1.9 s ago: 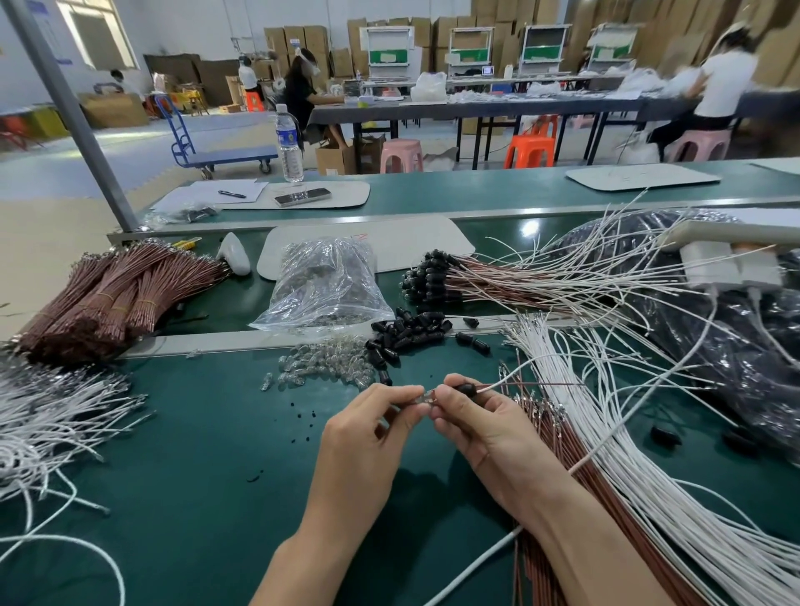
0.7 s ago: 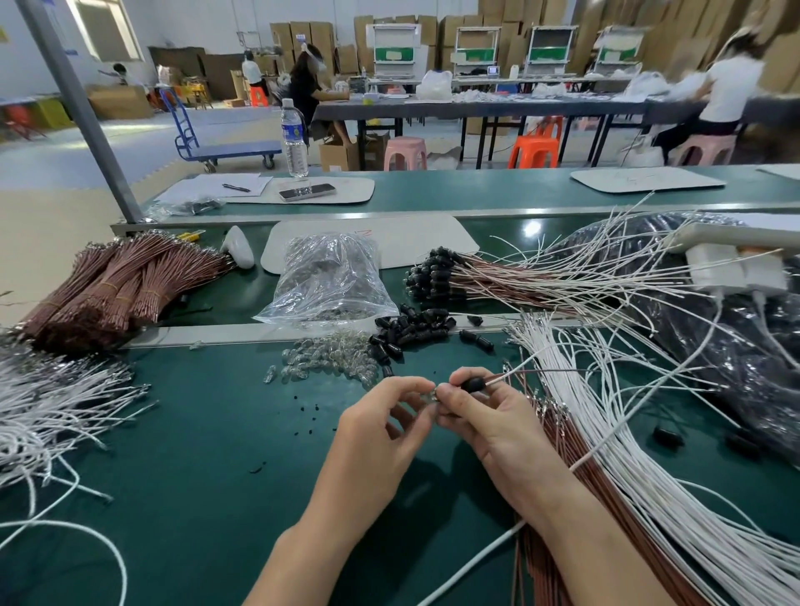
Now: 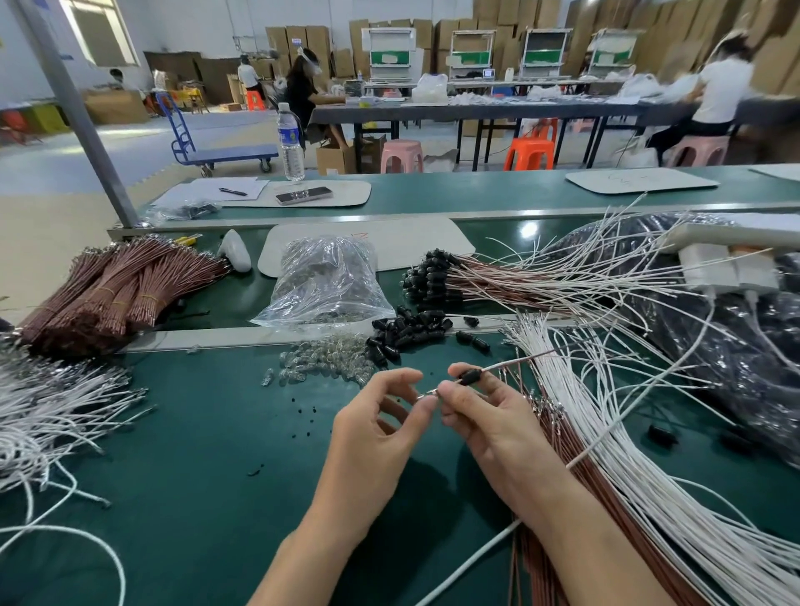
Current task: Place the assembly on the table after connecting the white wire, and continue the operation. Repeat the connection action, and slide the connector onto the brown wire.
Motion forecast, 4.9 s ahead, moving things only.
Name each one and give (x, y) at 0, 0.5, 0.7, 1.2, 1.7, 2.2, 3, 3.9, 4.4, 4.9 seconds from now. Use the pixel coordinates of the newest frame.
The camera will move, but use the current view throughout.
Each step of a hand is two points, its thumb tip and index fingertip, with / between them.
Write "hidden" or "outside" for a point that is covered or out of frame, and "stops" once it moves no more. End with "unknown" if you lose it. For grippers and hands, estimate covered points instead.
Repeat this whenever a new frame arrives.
black connector with brown and white wires: (470, 376) (465, 381) (465, 381) (470, 379) (465, 381) (455, 375) (437, 386) (424, 390) stops
left hand: (431, 401)/(426, 383) (432, 407)/(431, 398) (429, 406)/(430, 397) (407, 379)/(423, 400) (418, 388)/(426, 416) (419, 393)/(417, 399) (416, 402)/(422, 391) (415, 388)/(399, 400) (406, 390)/(402, 421) (420, 393)/(414, 408)
right hand: (443, 394)/(441, 373) (438, 396)/(438, 377) (438, 394)/(437, 376) (439, 393)/(444, 371) (436, 390)/(433, 366) (461, 374)/(436, 363) (435, 382)/(402, 373) (437, 383)/(424, 386) (439, 386)/(424, 394) (431, 382)/(413, 386)

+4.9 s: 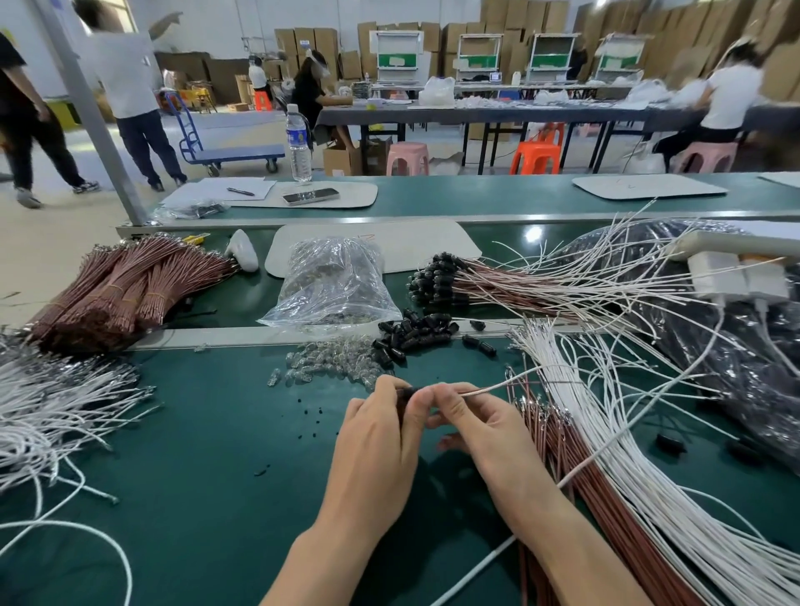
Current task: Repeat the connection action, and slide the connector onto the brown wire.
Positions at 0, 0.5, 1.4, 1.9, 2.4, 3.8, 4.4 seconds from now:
black connector with brown and white wires: (435, 395) (433, 397) (436, 391) (440, 397) (441, 393) (448, 391) (444, 298)
left hand: (426, 397)/(419, 412) (426, 394)/(420, 410) (431, 398)/(429, 406) (418, 393)/(408, 422) (414, 391)/(420, 411) (399, 381)/(408, 400) (369, 314)/(379, 308)
right hand: (438, 386)/(419, 390) (438, 387)/(420, 395) (439, 384)/(415, 388) (425, 394)/(410, 393) (430, 391)/(414, 391) (437, 386)/(421, 381) (554, 285)/(531, 286)

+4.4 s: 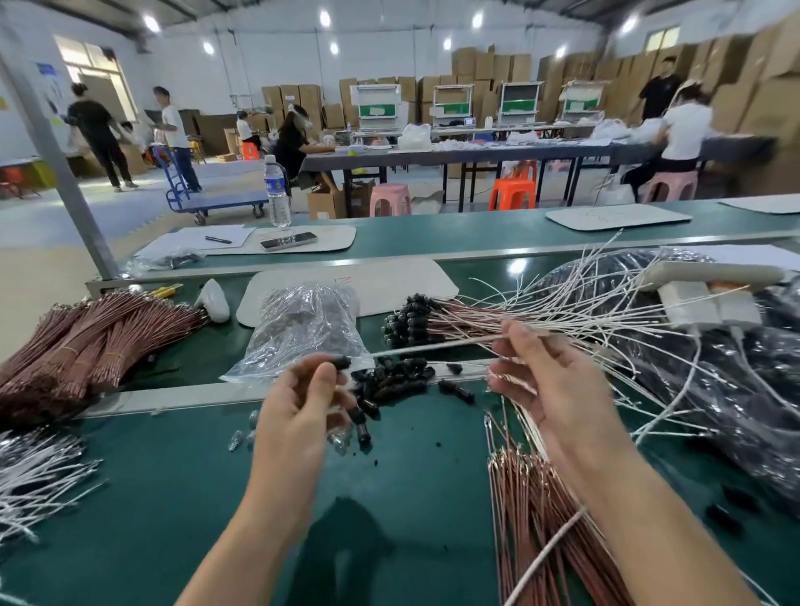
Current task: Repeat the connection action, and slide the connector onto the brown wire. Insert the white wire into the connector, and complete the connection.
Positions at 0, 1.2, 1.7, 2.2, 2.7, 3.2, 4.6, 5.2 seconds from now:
black connector with brown and white wires: (406, 350) (473, 320) hidden hidden hidden hidden hidden hidden
single brown wire: hidden hidden hidden (424, 504) (371, 464) (349, 451) (362, 417) (364, 416)
black connector sleeve: hidden hidden hidden hidden (444, 387) (412, 399) (455, 413) (446, 415)
left hand: (328, 371)/(341, 363) (523, 479)/(459, 497) (500, 480)/(489, 505) (414, 417)/(419, 433) (291, 425)/(308, 425) (277, 424)/(285, 425) (296, 427)/(304, 418) (292, 425)/(300, 418)
right hand: (518, 331)/(496, 333) (517, 322)/(508, 309) (526, 375)/(509, 356) (478, 369)/(467, 346) (450, 387)/(454, 371) (415, 379)/(410, 365) (454, 421)/(451, 400) (452, 423)/(451, 392)

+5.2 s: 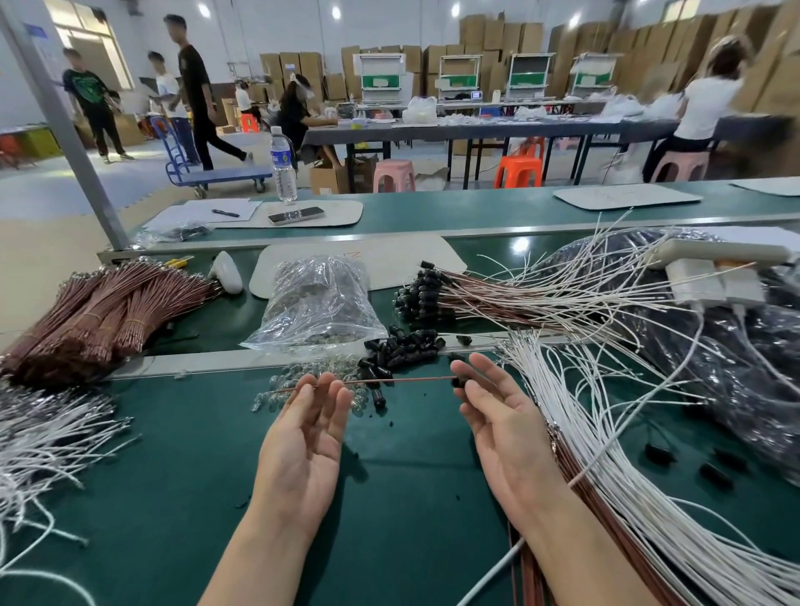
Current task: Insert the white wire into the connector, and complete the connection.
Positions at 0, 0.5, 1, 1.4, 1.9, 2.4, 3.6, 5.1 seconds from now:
single brown wire: (381, 380) (380, 384) (421, 386) (450, 381) (489, 368) (694, 392) (465, 384) (538, 379)
black connector sleeve: (459, 380) (458, 378) (442, 381) (442, 382) (471, 374) (639, 376) (443, 398) (486, 373)
single white wire: hidden hidden hidden hidden hidden hidden (373, 390) (311, 395)
left hand: (314, 386)/(321, 380) (316, 388)/(322, 378) (372, 393)/(381, 386) (377, 395)/(386, 389) (414, 411)/(416, 399) (546, 382)/(531, 396) (328, 368)/(334, 374) (294, 393)/(311, 391)
right hand: (464, 387)/(464, 359) (463, 387)/(469, 353) (449, 393)/(455, 353) (449, 391)/(451, 358) (475, 377)/(481, 345) (644, 366)/(670, 359) (454, 394)/(439, 362) (492, 379)/(494, 356)

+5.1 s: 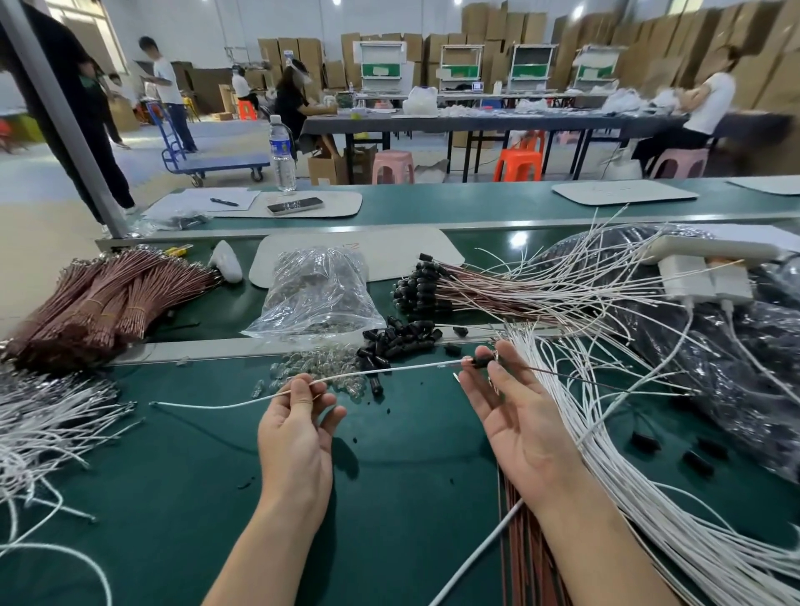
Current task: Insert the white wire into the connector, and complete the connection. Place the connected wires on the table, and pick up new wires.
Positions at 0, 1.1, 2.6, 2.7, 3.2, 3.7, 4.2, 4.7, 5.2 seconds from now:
single brown wire: (531, 369) (494, 370) (458, 380) (465, 378) (477, 371) (472, 376) (471, 374) (480, 377) (477, 379)
black connector sleeve: (481, 362) (466, 365) (415, 394) (422, 388) (443, 378) (427, 384) (433, 387) (445, 387) (441, 389)
single white wire: (312, 381) (318, 378) (378, 396) (390, 389) (404, 380) (451, 378) (463, 376) (480, 375) (480, 369)
left hand: (296, 379)/(312, 377) (311, 366)/(326, 376) (397, 390)/(397, 391) (370, 377)/(368, 373) (304, 367)/(312, 376) (383, 385)/(397, 392) (397, 389)/(405, 415) (394, 389)/(406, 411) (397, 396)/(411, 417)
right hand: (487, 368)/(489, 346) (471, 375)/(470, 349) (427, 389)/(411, 372) (434, 385)/(416, 369) (454, 376)/(440, 358) (439, 380)/(423, 362) (433, 381)/(423, 363) (418, 395)/(419, 370) (415, 397)/(414, 375)

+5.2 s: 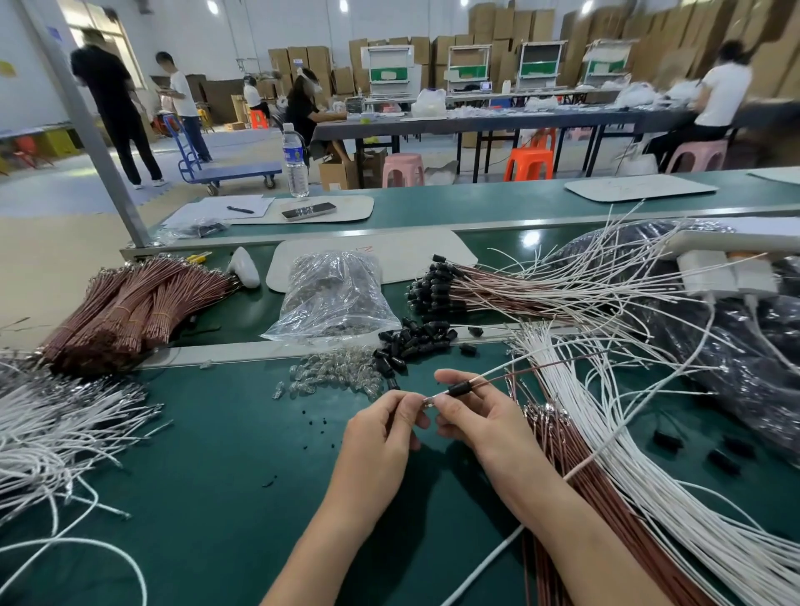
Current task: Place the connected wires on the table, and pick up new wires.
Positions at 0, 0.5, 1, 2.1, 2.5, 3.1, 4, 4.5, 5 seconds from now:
small clear plastic insert: hidden hidden hidden hidden (294, 385) (420, 393) (426, 399) stops
left hand: (416, 397)/(429, 417) (420, 398)/(428, 419) (426, 406)/(433, 415) (291, 391)/(277, 371) (290, 393)/(289, 392) (415, 402)/(421, 386) (423, 408)/(427, 392) stops
right hand: (433, 398)/(432, 375) (433, 401)/(430, 379) (433, 399)/(432, 376) (441, 391)/(432, 397) (444, 389)/(432, 398) (444, 387)/(430, 390) stops

